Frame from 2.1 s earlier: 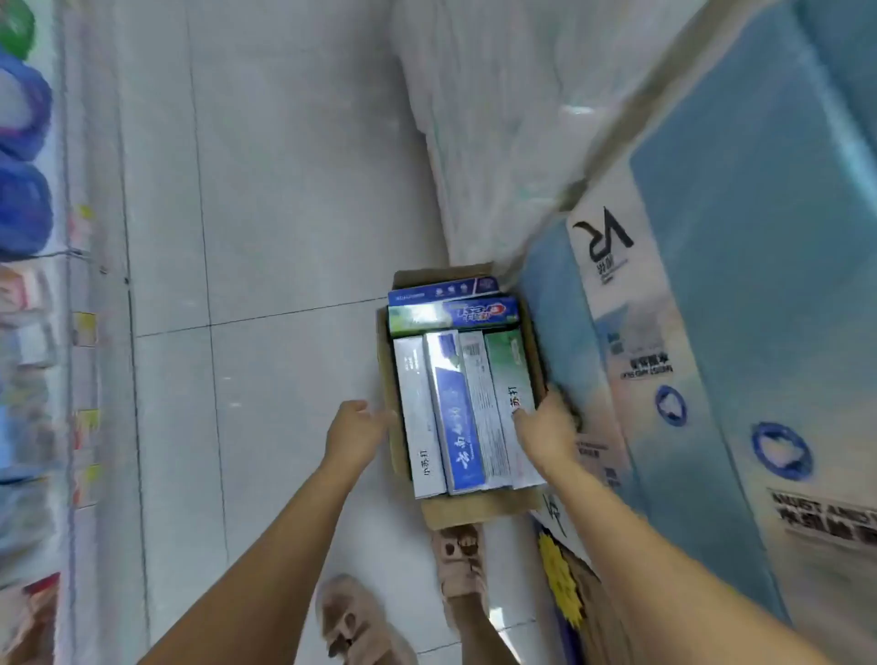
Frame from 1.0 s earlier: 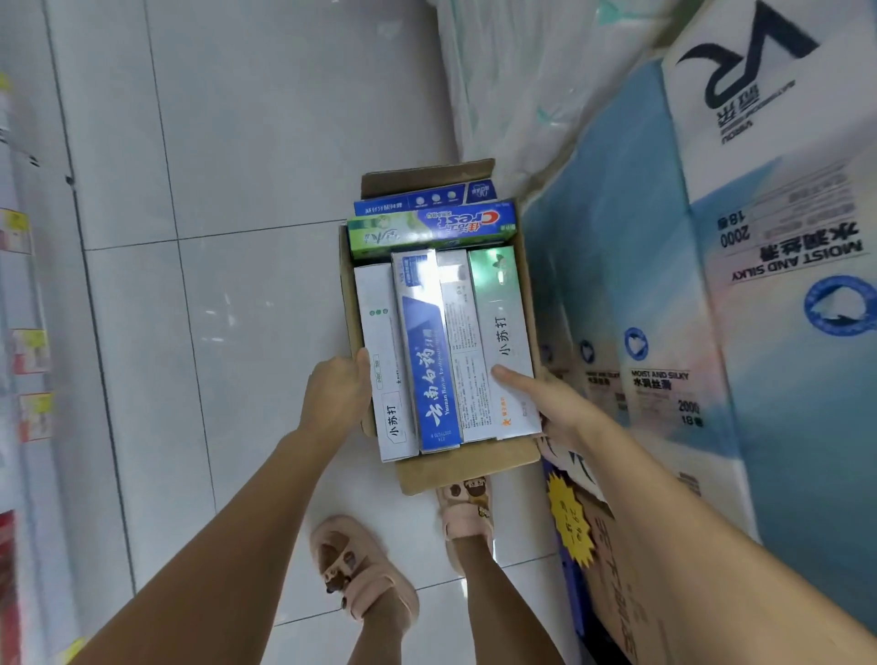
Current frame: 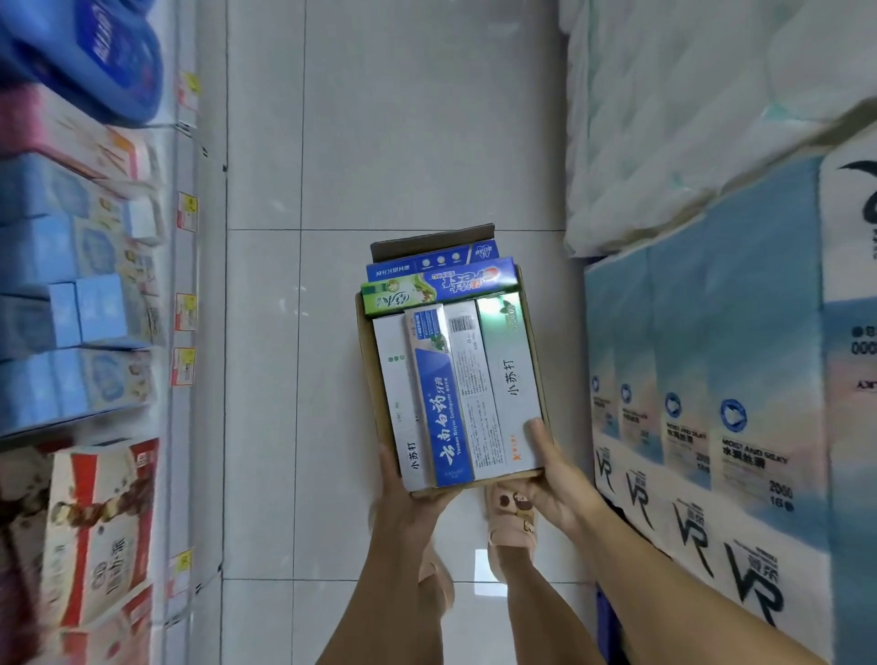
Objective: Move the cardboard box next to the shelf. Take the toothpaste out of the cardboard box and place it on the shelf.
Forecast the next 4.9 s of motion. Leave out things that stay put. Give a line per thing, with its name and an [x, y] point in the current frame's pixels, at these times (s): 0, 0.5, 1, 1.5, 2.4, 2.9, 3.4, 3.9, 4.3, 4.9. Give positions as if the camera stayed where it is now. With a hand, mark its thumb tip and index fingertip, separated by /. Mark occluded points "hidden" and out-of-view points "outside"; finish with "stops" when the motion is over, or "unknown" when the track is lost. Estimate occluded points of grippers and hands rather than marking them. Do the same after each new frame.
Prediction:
open cardboard box: [449, 367] [445, 337] [424, 192] outside outside outside outside outside outside outside
left hand: [400, 434]/[430, 430] [389, 414]/[415, 409] [363, 239]/[399, 239] outside/[357, 1] outside outside outside outside outside outside
right hand: [521, 427]/[511, 423] [505, 408]/[506, 401] [481, 237]/[487, 234] [431, 17]/[437, 38] outside outside outside outside outside outside

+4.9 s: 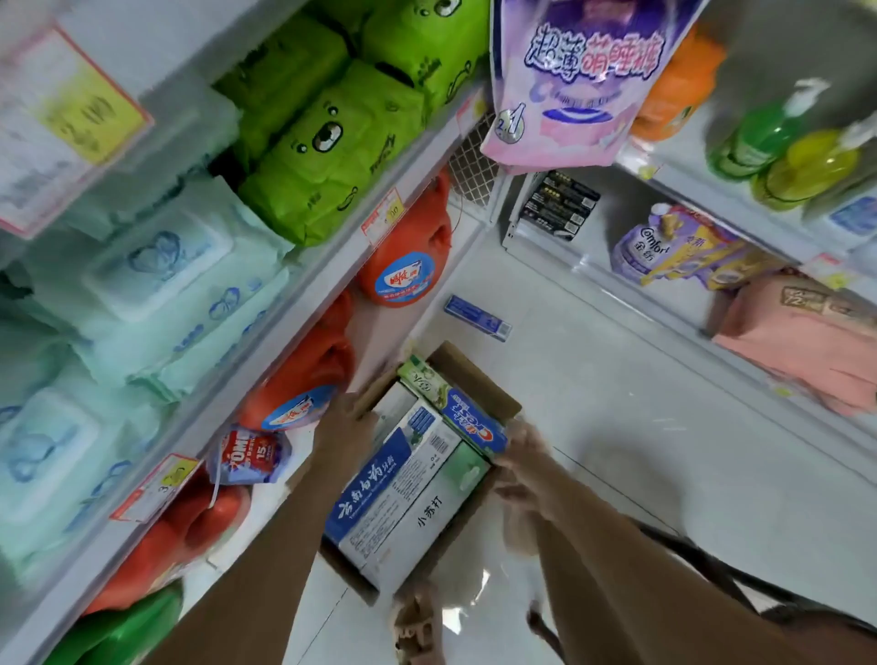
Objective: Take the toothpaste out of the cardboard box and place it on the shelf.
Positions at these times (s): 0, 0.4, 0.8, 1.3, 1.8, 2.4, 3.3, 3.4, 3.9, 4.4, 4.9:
green and blue Crest toothpaste box: [454, 406] [454, 406] [454, 406] [454, 406] [473, 400] [465, 406] outside outside hidden hidden hidden
small blue Yunnan Baiyao toothpaste box: [477, 317] [477, 317] [477, 317] [491, 319] [503, 342] [508, 345] [619, 491] [603, 516] [159, 653] hidden hidden
left hand: [375, 407]/[366, 398] [430, 351]/[440, 356] [448, 332]/[433, 350] [461, 321]/[442, 351] [467, 381]/[447, 345] [449, 409]/[438, 403] outside/[466, 639] outside unknown
right hand: [486, 461]/[500, 454] [536, 341]/[538, 343] [507, 332]/[505, 315] [498, 363]/[493, 351] [505, 361]/[503, 361] [526, 360]/[523, 359] outside/[728, 536] outside/[710, 562] unknown

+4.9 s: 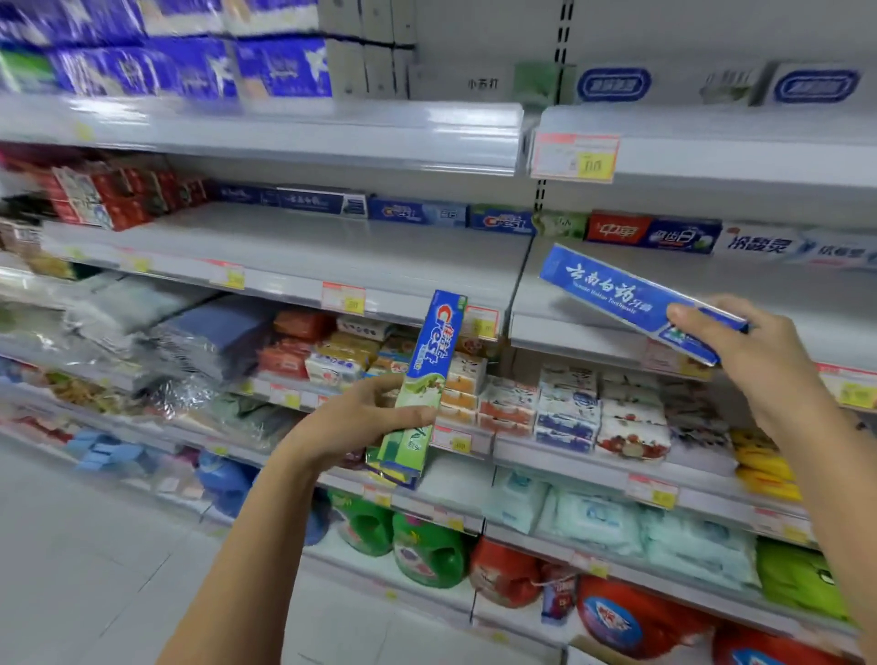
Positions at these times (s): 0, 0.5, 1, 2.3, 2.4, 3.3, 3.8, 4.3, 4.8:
green and blue Crest toothpaste box: [419, 388] [426, 273] [459, 237] [521, 246] [517, 241] [527, 230] [525, 228] [537, 229] [537, 229]
small blue Yunnan Baiyao toothpaste box: [641, 304] [615, 273] [633, 266] [592, 277] [591, 276] [589, 273] [589, 270] [483, 258] [282, 235]
left hand: [437, 412]/[440, 400] [423, 264]/[435, 285] [490, 244]/[488, 247] [498, 235]/[498, 231] [499, 230]/[501, 225] [541, 256]/[545, 216] [533, 253]/[538, 213] [387, 246]/[392, 252] [213, 241]/[216, 249]
right hand: [671, 304]/[674, 307] [644, 263]/[668, 259] [649, 270]/[671, 258] [625, 288]/[622, 251] [624, 289]/[623, 251] [621, 287]/[623, 250] [621, 286]/[622, 249] [519, 270]/[520, 239] [335, 239]/[321, 219]

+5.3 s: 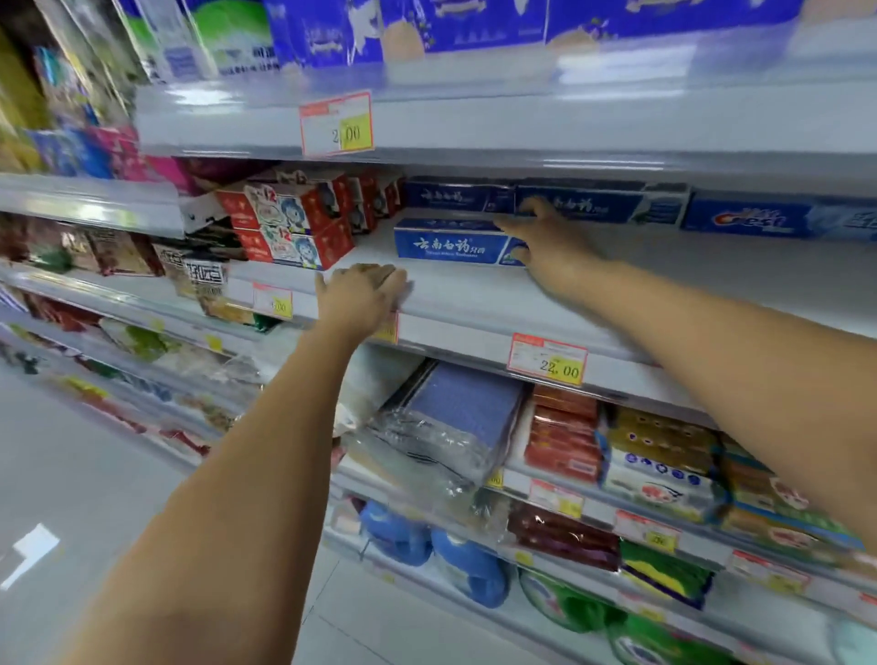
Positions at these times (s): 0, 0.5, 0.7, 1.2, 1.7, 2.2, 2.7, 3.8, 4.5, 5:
small blue Yunnan Baiyao toothpaste box: [463, 243] [444, 206] [446, 204] [451, 202] stops
left hand: [405, 279]/[394, 286] [392, 273]/[394, 263] [392, 274]/[395, 265] [390, 273]/[391, 261] [434, 283]/[447, 267] outside outside outside outside outside
right hand: [511, 241]/[497, 214] [476, 228]/[463, 195] [492, 238]/[466, 209] [487, 237]/[478, 247] [530, 256]/[521, 242] outside unknown

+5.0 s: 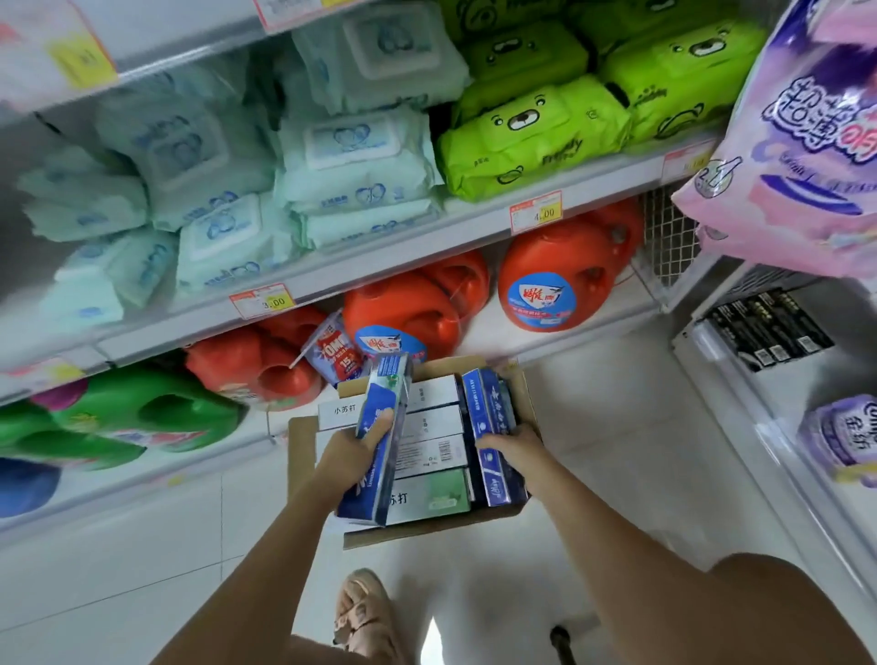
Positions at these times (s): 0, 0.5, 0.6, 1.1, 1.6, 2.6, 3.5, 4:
large blue and silver Yunnan Baiyao toothpaste box: [375, 439] [409, 395] [406, 385] [329, 328] hidden hidden hidden hidden
small blue Yunnan Baiyao toothpaste box: [492, 436] [458, 387] [456, 387] [424, 331] hidden hidden hidden hidden
left hand: [393, 412]/[388, 436] [415, 407]/[420, 402] [420, 407]/[422, 397] [319, 345]/[352, 333] unknown
right hand: [476, 448]/[483, 438] [445, 378]/[445, 372] [442, 378]/[446, 371] [412, 290]/[389, 313] unknown

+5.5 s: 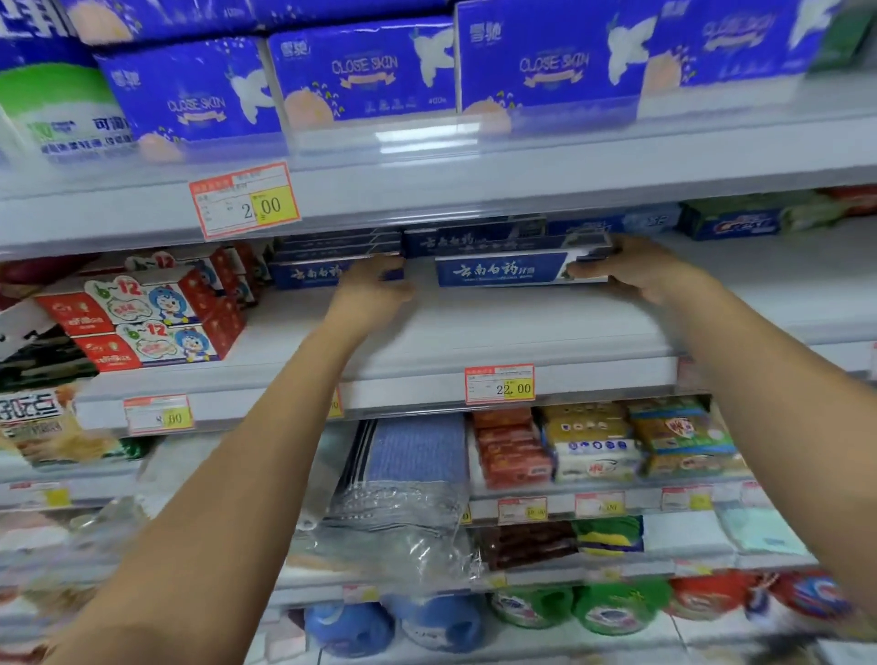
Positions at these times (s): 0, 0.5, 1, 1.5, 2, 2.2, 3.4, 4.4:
large blue and silver Yunnan Baiyao toothpaste box: [523, 266] [488, 250] [474, 247] [477, 250] [477, 250] hidden hidden hidden
white and green baking soda toothpaste box: hidden hidden hidden hidden hidden [869, 664] [869, 664] outside
left hand: [417, 285]/[407, 262] [397, 301]/[380, 260] [398, 300]/[382, 264] [446, 307]/[444, 298] outside/[835, 529] outside outside outside
right hand: [564, 276]/[567, 259] [533, 264]/[564, 247] [542, 251]/[546, 251] [544, 260]/[551, 268] outside outside outside outside

